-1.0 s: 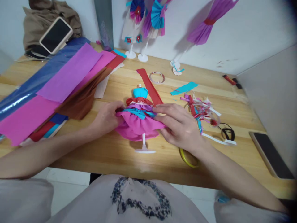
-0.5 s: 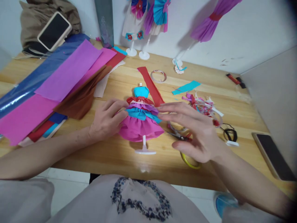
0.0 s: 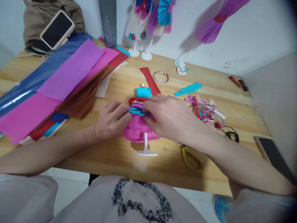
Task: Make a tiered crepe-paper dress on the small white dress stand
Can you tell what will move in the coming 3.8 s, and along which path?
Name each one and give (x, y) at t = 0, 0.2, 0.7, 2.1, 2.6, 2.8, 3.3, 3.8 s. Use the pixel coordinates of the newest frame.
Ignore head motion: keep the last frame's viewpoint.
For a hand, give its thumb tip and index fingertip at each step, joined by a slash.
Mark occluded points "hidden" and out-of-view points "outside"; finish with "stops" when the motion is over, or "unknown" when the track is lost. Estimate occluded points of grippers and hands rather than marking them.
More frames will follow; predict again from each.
left hand: (130, 114)/(126, 121) (130, 114)/(125, 122) (132, 116)/(135, 118) (130, 113)/(130, 118) (126, 110)/(127, 114) (129, 111)/(133, 109) (129, 113)/(134, 113) (128, 111)/(131, 113)
right hand: (147, 112)/(145, 113) (149, 109)/(149, 113) (151, 111)/(151, 117) (151, 110)/(148, 118) (151, 110)/(150, 118) (152, 111)/(152, 119) (144, 115)/(139, 109) (143, 110)/(138, 110)

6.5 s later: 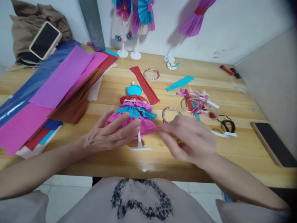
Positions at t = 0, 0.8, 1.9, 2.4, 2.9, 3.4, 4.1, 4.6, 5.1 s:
tiered crepe-paper dress on white stand: (135, 111) (139, 111) (141, 108) (141, 108) (141, 108) (141, 108) (140, 108) (139, 109) (136, 110)
left hand: (131, 133)/(135, 132) (136, 121)/(149, 113) (137, 118)/(144, 119) (136, 113)/(143, 115) (139, 110)/(139, 111) (138, 109)/(141, 109) (135, 106)/(142, 108) (134, 110)/(142, 111) (112, 129)/(117, 124)
right hand: (160, 130)/(151, 131) (149, 113)/(139, 108) (147, 105)/(153, 113) (147, 106)/(152, 113) (148, 108)/(146, 114) (153, 112)/(143, 115) (142, 109)/(142, 112) (139, 110)/(137, 106) (152, 143)/(152, 147)

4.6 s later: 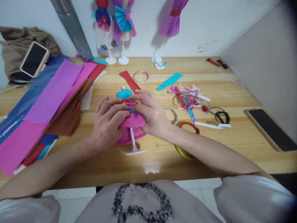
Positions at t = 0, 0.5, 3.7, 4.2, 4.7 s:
tiered crepe-paper dress on white stand: (129, 114) (124, 116) (127, 71) (123, 74) (122, 74)
left hand: (124, 116)/(131, 116) (103, 138)/(106, 132) (108, 94)/(112, 96) (107, 96)/(111, 92) (113, 94)/(118, 86)
right hand: (129, 115)/(126, 111) (144, 146)/(145, 150) unknown

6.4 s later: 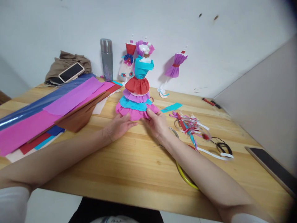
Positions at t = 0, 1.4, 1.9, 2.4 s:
right hand: (145, 108)/(146, 107) (142, 107)/(140, 109) (141, 104)/(140, 107) (139, 104)/(138, 107)

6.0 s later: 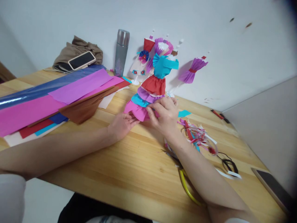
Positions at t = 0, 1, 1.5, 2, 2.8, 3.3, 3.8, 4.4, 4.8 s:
left hand: (129, 113)/(136, 109) (135, 105)/(139, 102) unknown
right hand: (147, 106)/(148, 110) (144, 108)/(144, 108) (144, 107)/(146, 111) (142, 108)/(146, 113) (136, 116)/(138, 113) (150, 112)/(151, 118) (147, 114)/(148, 118) (161, 104)/(157, 102) (165, 77)/(161, 75)

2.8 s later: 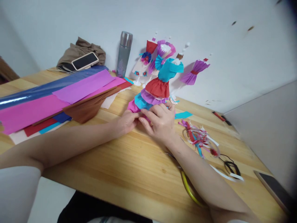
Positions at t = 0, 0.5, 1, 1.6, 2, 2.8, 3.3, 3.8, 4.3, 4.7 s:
right hand: (139, 116)/(141, 113) (152, 113)/(154, 119) (149, 114)/(151, 118) (164, 105)/(160, 103) (168, 78)/(164, 76) (162, 77)/(163, 75) (166, 74)/(164, 77) (156, 109)/(157, 106) (152, 112)/(151, 116) (152, 114)/(152, 117)

